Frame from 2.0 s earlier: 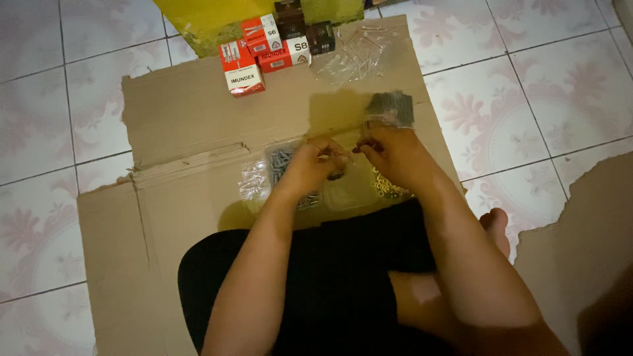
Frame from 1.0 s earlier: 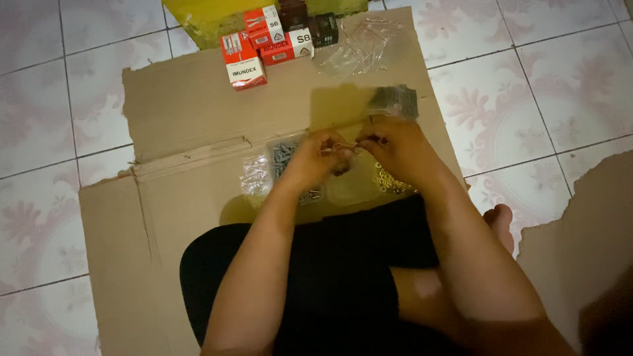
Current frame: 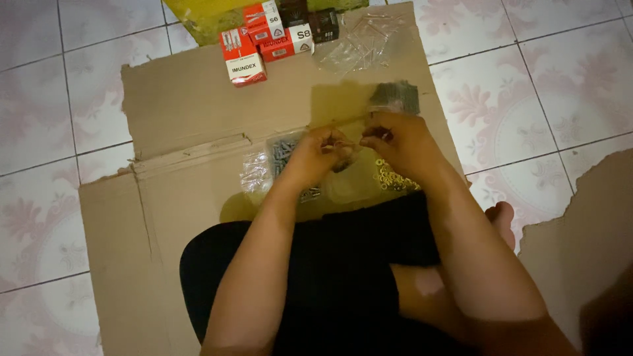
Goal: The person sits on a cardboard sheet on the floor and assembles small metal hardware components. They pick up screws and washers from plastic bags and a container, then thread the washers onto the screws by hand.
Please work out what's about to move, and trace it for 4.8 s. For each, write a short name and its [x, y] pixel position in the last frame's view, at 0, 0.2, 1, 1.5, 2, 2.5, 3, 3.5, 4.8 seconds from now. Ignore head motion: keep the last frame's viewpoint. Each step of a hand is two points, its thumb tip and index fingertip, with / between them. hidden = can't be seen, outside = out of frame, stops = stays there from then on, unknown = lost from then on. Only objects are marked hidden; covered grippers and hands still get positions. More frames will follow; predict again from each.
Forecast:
left hand: [350, 152]/[349, 144] [350, 151]/[349, 142] [348, 155]/[353, 149] [349, 149]/[354, 144] [352, 150]/[357, 147] [359, 158]/[360, 156] [354, 154]/[357, 151] [357, 150]/[362, 144] [355, 158]/[358, 157]
right hand: [365, 143]/[364, 133] [353, 143]/[358, 141] [417, 150]/[427, 139] [416, 153]/[425, 155] [416, 145]/[420, 141] [371, 148]/[365, 128] [368, 149]/[361, 130] [373, 140]/[370, 121] [354, 145]/[357, 132]

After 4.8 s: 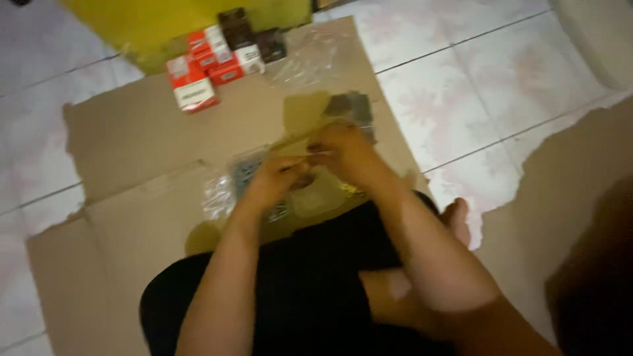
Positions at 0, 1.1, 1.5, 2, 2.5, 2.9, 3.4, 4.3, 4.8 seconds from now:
small clear zip bag: [306, 171] [314, 160] [315, 161] [319, 151] [316, 154] [298, 163] [318, 165] [314, 169] [309, 171]
left hand: [312, 173]/[316, 171] [314, 158]/[316, 152] [328, 160]/[322, 154] [314, 155]/[312, 150] [313, 154]/[311, 148] [301, 162]/[298, 157] [308, 165]/[311, 154] [311, 165]/[312, 161] [305, 168]/[305, 164]
right hand: [309, 161]/[310, 148] [320, 149]/[318, 133] [322, 145]/[323, 140] [330, 134]/[329, 127] [326, 151]/[327, 143] [389, 98]/[392, 93] [329, 160]/[327, 155] [320, 175]/[316, 160] [318, 172]/[316, 161]

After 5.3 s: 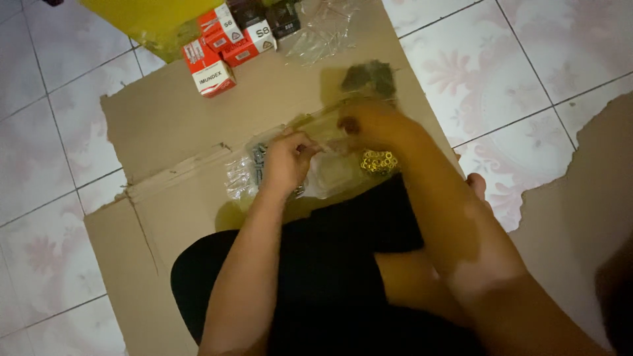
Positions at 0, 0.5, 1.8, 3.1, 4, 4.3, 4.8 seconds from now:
small clear zip bag: [328, 149] [321, 156] [316, 161] stops
small clear zip bag: hidden hidden hidden [306, 155] [314, 155] [317, 158] [320, 183]
left hand: [317, 146]/[317, 147] [312, 150]/[309, 148] [243, 176]/[228, 178] [300, 164]/[294, 156] [307, 141]/[306, 135] [306, 141]/[315, 145] [313, 156]/[321, 161]
right hand: [343, 149]/[338, 127] [368, 119]/[379, 103] [375, 125]/[377, 114] [323, 152]/[317, 133] [332, 158]/[323, 143] [324, 169]/[313, 143] [332, 201]/[324, 186]

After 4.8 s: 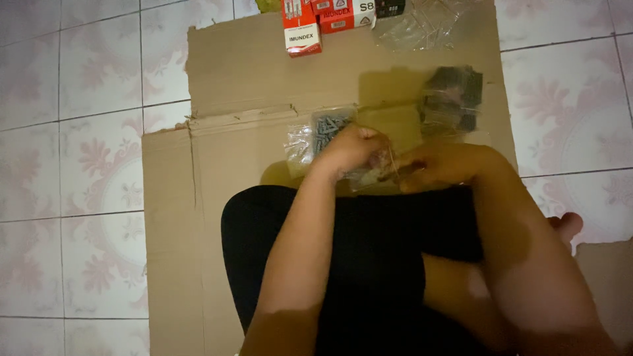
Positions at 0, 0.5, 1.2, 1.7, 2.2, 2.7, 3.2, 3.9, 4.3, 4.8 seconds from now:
small clear zip bag: [384, 168] [390, 151] [383, 123] [380, 122] [389, 124] [389, 132] [390, 135] [392, 131] [396, 133] [390, 130]
left hand: [384, 141]/[389, 148] [381, 129]/[387, 122] [357, 116]/[356, 109] [355, 112]/[357, 111] [383, 145]/[379, 98] [387, 147]/[390, 112] [388, 156]/[392, 117] [395, 148]/[393, 113] [407, 156]/[397, 115] [401, 145]/[390, 110]
right hand: [395, 188]/[387, 173] [386, 184]/[380, 151] [405, 129]/[402, 136] [405, 131]/[398, 135] [407, 130]/[402, 129] [395, 162]/[384, 150] [390, 159]/[384, 146] [427, 132]/[410, 121] [415, 144]/[400, 124] [436, 135]/[431, 125]

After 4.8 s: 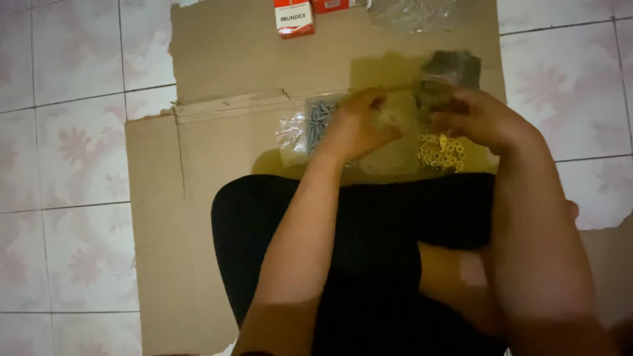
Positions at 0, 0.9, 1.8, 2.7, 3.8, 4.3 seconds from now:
small clear zip bag: [388, 117] [381, 117] [399, 124] [403, 120] stops
small metal washer: hidden hidden [439, 98] [419, 104] [416, 102] [412, 105]
left hand: [398, 132]/[388, 96] [394, 132]/[381, 102] [398, 115]/[398, 112] [407, 118]/[407, 107] [402, 116]/[408, 115] [402, 117]/[407, 115]
right hand: [434, 122]/[429, 111] [428, 145]/[450, 143] [437, 102]/[438, 90] [431, 108]/[428, 96] [430, 101]/[423, 92] [425, 106]/[423, 97]

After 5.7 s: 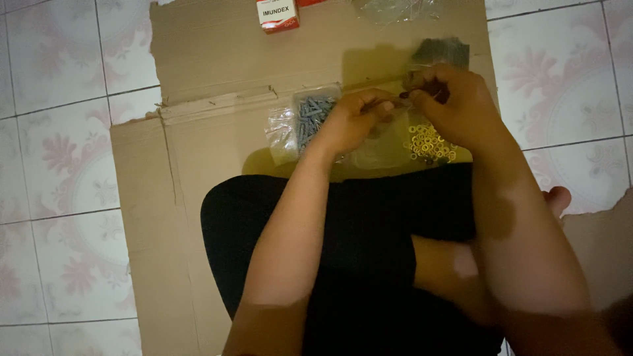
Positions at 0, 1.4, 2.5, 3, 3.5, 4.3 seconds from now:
right hand: [415, 94]/[412, 88] [415, 93]/[413, 89] [414, 95]/[411, 88] [414, 95]/[409, 88] [414, 95]/[408, 84] [430, 93]/[424, 78]

